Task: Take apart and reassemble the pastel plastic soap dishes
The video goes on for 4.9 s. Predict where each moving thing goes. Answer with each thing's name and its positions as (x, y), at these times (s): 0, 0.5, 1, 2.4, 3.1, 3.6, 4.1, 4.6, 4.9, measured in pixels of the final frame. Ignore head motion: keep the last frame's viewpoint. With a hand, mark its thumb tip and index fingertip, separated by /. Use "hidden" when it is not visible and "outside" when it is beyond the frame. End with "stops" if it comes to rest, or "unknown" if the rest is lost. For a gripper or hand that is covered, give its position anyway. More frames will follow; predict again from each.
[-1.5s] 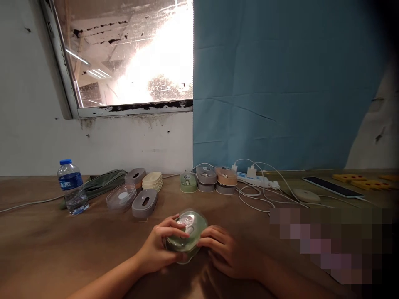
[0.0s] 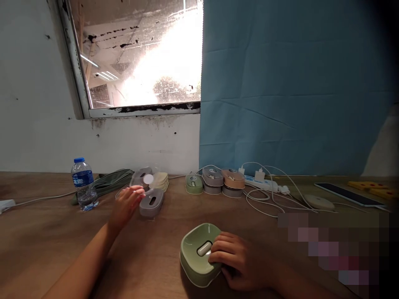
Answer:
clear soap dish lid: (143, 182) (130, 194) stops
green slotted soap dish shell: (202, 252) (202, 252) (202, 252) (165, 192) (149, 198) stops
cream soap dish tray: (204, 248) (204, 249) (204, 249) (197, 241) (197, 241) (197, 242) (198, 238) (168, 168) (164, 176)
left hand: (143, 197)/(146, 194) (125, 199)/(126, 198) (142, 195)/(140, 187) (163, 212)/(170, 205) (148, 206)/(152, 202) (147, 207)/(150, 201) (201, 273)/(215, 261) (168, 175)/(172, 174) (160, 179)/(163, 177)
right hand: (226, 267)/(209, 265) (226, 267)/(209, 265) (225, 266)/(209, 264) (218, 254)/(209, 257) (220, 256)/(210, 258) (220, 256)/(210, 257) (218, 249)/(207, 246) (221, 257)/(216, 260) (221, 257)/(215, 259)

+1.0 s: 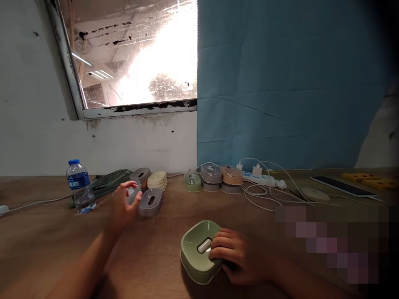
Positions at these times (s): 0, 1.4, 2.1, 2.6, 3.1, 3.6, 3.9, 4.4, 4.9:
green slotted soap dish shell: (203, 249) (164, 190) (148, 197) stops
cream soap dish tray: (204, 246) (198, 239) (198, 239) (198, 240) (198, 236) (166, 166) (162, 175) (161, 176) (157, 176)
left hand: (140, 195)/(138, 186) (162, 211)/(169, 204) (147, 205)/(151, 201) (146, 206)/(149, 200) (202, 270)/(215, 258) (166, 173)/(170, 172) (158, 178)/(161, 176) (159, 179)/(161, 176) (195, 195)/(197, 181)
right hand: (225, 262)/(209, 261) (218, 250)/(209, 254) (221, 252)/(211, 255) (220, 252)/(210, 254) (218, 245)/(207, 243) (221, 253)/(216, 257) stops

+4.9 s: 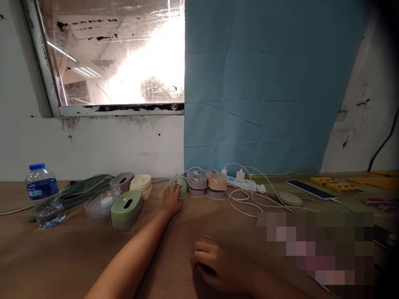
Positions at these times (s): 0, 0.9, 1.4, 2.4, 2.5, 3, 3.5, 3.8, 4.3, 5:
clear soap dish lid: (178, 182) (164, 222) (168, 224) (152, 210) stops
green slotted soap dish shell: (179, 189) (179, 256) (184, 255) (186, 236) (186, 239) (180, 230) (182, 230) (177, 199) (166, 183) (160, 188)
cream soap dish tray: hidden (179, 252) (185, 251) (186, 234) (185, 237) (190, 233) (190, 238) (201, 231) (202, 230) (189, 226)
left hand: (180, 201)/(183, 186) (155, 219)/(156, 220) (161, 245)/(164, 243) (167, 250)/(174, 229) (178, 271)/(186, 244) (179, 251)/(179, 242) (179, 247)/(178, 224) (173, 200)/(174, 191) (164, 190)/(167, 187) (161, 194)/(161, 194)
right hand: (203, 267)/(196, 270) (204, 269)/(183, 258) (205, 283)/(193, 261) (208, 252)/(191, 240) (208, 253)/(192, 243) (200, 254)/(189, 251) (203, 252)/(191, 249) (204, 260)/(189, 250) (204, 261)/(190, 249) (199, 245)/(190, 240)

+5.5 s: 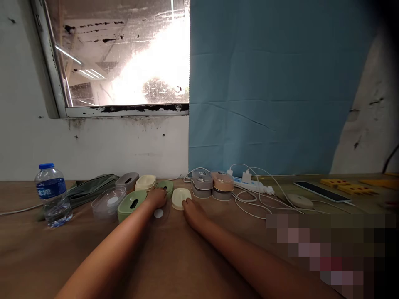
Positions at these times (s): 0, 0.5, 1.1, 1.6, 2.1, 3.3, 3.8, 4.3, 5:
clear soap dish lid: (202, 176) (202, 176) (202, 176) (200, 177) (198, 187) (191, 239) (192, 240) (211, 208) (205, 234)
gray slotted soap dish shell: (202, 182) (202, 182) (202, 182) (199, 182) (197, 194) (191, 253) (192, 265) (204, 267) (205, 253)
cream soap dish tray: hidden hidden hidden hidden hidden hidden (190, 258) (202, 264) (203, 248)
left hand: (167, 196)/(167, 194) (168, 197)/(168, 191) (149, 224)/(164, 217) (153, 222)/(163, 218) (157, 229)/(168, 218) (178, 258)/(186, 237) (173, 252)/(183, 235) (176, 286)/(191, 273) (176, 256)/(189, 251)
right hand: (184, 209)/(183, 207) (178, 201)/(181, 196) (191, 192)/(188, 181) (205, 190)/(201, 177) (203, 205)/(201, 191) (218, 273)/(204, 241) (208, 237)/(201, 232) (223, 212)/(225, 217) (217, 218)/(217, 224)

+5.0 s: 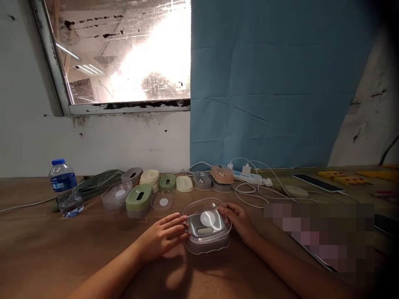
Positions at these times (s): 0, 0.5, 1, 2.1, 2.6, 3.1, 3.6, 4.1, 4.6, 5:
clear soap dish lid: (208, 220) (171, 192) (162, 199) stops
gray slotted soap dish shell: (208, 235) (203, 234) (202, 234) (203, 234) (203, 234) (201, 232) (202, 232) (202, 233) (196, 222) (189, 211)
cream soap dish tray: (206, 232) (203, 232) (202, 232) (202, 232) (202, 232) (200, 231) (200, 230) (200, 230) (197, 244) (195, 237)
left hand: (182, 238)/(193, 234) (165, 216)/(174, 210) (162, 208)/(169, 203) (142, 203)/(141, 202) unknown
right hand: (218, 207)/(218, 212) (215, 217)/(212, 219) (213, 223)/(210, 226) (215, 247)/(204, 227) (225, 254)/(203, 227) (223, 253)/(204, 225) (218, 252)/(205, 223) (219, 252)/(207, 218) (217, 249)/(206, 208) (213, 235)/(208, 202)

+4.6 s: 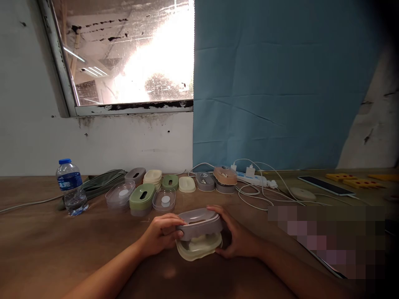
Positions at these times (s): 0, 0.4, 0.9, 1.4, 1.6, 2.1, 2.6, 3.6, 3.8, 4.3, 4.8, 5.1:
gray slotted soap dish shell: (198, 223) (192, 212) (148, 185) (142, 192) stops
cream soap dish tray: (199, 245) (197, 238) (194, 232) (194, 233) (194, 233) (194, 233) (194, 236) (190, 178) (193, 181) (189, 181) stops
gray soap dish with clear lid: (205, 181) (205, 181) (205, 181) (205, 181) (205, 181) (205, 181) (205, 181) (205, 181) (205, 181) (208, 182) (212, 206) (202, 249)
left hand: (183, 235)/(188, 226) (180, 235)/(189, 228) (150, 200)/(154, 192) (145, 196)/(147, 191) (146, 197)/(148, 191) (146, 198)/(148, 190) (187, 260)/(195, 255) (193, 179)/(192, 181) (194, 183)/(193, 185) (203, 189)/(206, 178) (213, 240)/(222, 216) (194, 284)/(194, 238)
right hand: (219, 251)/(209, 209) (215, 237)/(210, 204) (217, 237)/(205, 221) (216, 237)/(206, 229) (216, 237)/(208, 230) (215, 237)/(209, 236) (216, 228)/(213, 234) (223, 235)/(216, 235) (223, 235)/(217, 236) (222, 235)/(217, 237) (226, 221)/(219, 216) (222, 238)/(210, 219)

